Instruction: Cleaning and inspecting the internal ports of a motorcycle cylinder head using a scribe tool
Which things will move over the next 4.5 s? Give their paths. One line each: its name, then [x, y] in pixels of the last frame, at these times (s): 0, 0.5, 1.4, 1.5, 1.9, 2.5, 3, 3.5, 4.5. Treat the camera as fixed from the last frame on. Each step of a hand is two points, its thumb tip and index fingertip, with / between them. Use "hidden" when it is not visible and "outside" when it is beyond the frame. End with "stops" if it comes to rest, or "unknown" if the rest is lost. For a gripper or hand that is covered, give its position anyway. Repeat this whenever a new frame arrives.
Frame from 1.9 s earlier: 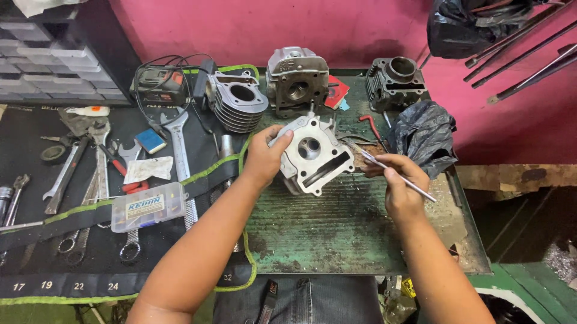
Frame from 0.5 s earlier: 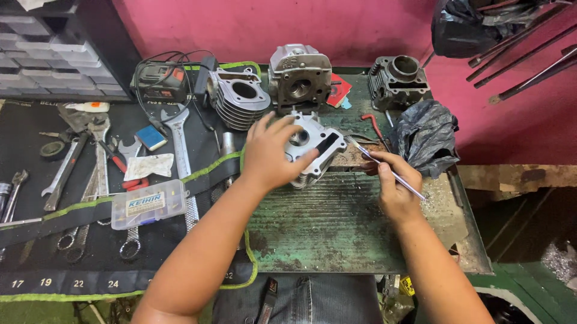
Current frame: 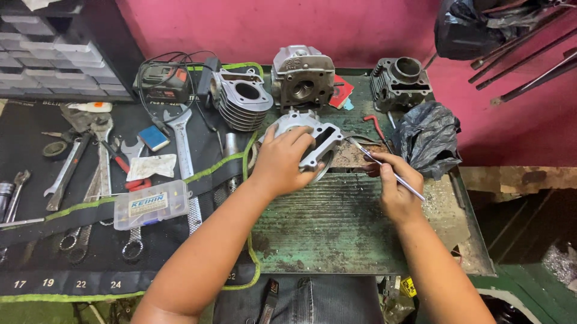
silver motorcycle cylinder head: [309, 146] [306, 142] [321, 151] stops
thin silver-handled brush tool: [386, 169] [392, 170] [401, 173] [398, 176] [397, 171] [382, 170] [383, 171] [395, 158] [350, 193]
left hand: [320, 167]/[312, 147] [317, 155]/[306, 141] [296, 128]/[299, 134] [297, 127]/[299, 132] [284, 123]/[293, 134] [273, 135]/[283, 146] [283, 131]/[287, 149] [294, 123]/[279, 149] [284, 127]/[297, 122]
right hand: [384, 163]/[370, 157] [392, 163]/[376, 157] [403, 170]/[389, 158] [398, 175]/[386, 161] [401, 176]/[388, 156] [370, 172]/[371, 155] [375, 172]/[372, 157] [389, 156]/[382, 142] [334, 184]/[331, 175]

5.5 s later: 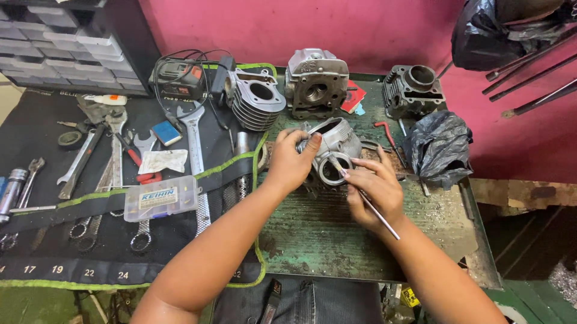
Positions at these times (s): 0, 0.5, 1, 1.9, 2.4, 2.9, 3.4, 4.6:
silver motorcycle cylinder head: [331, 152] [331, 152] [337, 152] [345, 159] [346, 160] [346, 162] stops
thin silver-handled brush tool: [364, 197] [365, 198] [357, 200] [366, 211] [370, 215] [382, 216] [393, 208] [383, 205]
left hand: [319, 135]/[310, 140] [316, 133]/[309, 142] [309, 134]/[315, 138] [327, 145]/[328, 149] [322, 142]/[331, 147] [321, 142]/[330, 147] [321, 139]/[331, 148] [346, 175]/[332, 156]
right hand: [349, 186]/[344, 179] [349, 188]/[344, 178] [338, 188]/[335, 179] [349, 196]/[343, 191] [350, 197]/[345, 194] [362, 193]/[359, 193] [373, 183]/[370, 181] [361, 184]/[360, 178]

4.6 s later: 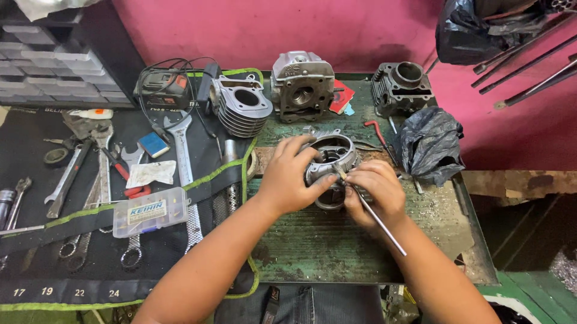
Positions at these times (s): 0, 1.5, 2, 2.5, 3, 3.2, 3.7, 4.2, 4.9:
thin silver-handled brush tool: [370, 210] [409, 169] [410, 171] [407, 166] [413, 168] [415, 169] [411, 169] [413, 178] [408, 161]
left hand: [333, 179]/[319, 161] [338, 188]/[317, 167] [338, 187]/[318, 168] [337, 187]/[317, 168] [336, 190]/[316, 169] [335, 190]/[316, 169] [333, 187]/[310, 167] [331, 191]/[315, 170] [322, 188]/[326, 166]
right hand: [346, 189]/[345, 182] [374, 155]/[373, 157] [372, 159]/[370, 162] [374, 160]/[372, 159] [376, 158]/[374, 161] [380, 158]/[376, 160] [377, 158]/[374, 160] [378, 164]/[374, 166] [376, 154]/[369, 154]

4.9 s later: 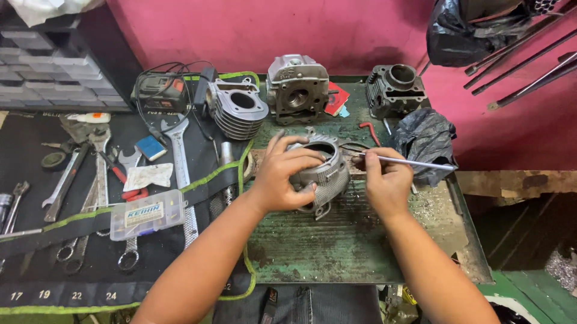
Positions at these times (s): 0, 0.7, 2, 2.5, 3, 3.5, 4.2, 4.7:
thin silver-handled brush tool: [399, 161] [393, 176] [393, 180] [387, 182] [389, 176] [385, 184] [367, 209] [377, 202]
left hand: [316, 189]/[320, 167] [309, 191]/[316, 170] [314, 183]/[308, 168] [308, 179]/[309, 169] [306, 179]/[308, 172] [302, 174]/[304, 166] [301, 177]/[307, 166] [311, 186]/[311, 173]
right hand: [368, 155]/[362, 156] [362, 157]/[359, 151] [359, 170]/[351, 171] [354, 176]/[348, 179] [360, 165]/[353, 167] [354, 169]/[348, 172] [337, 192]/[339, 181] [344, 179]/[343, 181]

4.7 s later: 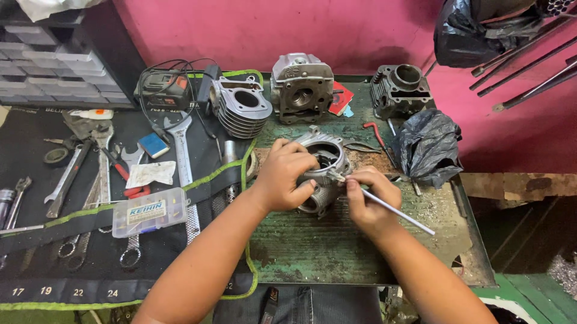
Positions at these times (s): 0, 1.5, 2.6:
left hand: [314, 186]/[315, 172] [321, 187]/[317, 172] [322, 215]/[315, 168]
right hand: [348, 179]/[347, 181] [341, 183]/[339, 185] [363, 198]/[344, 185]

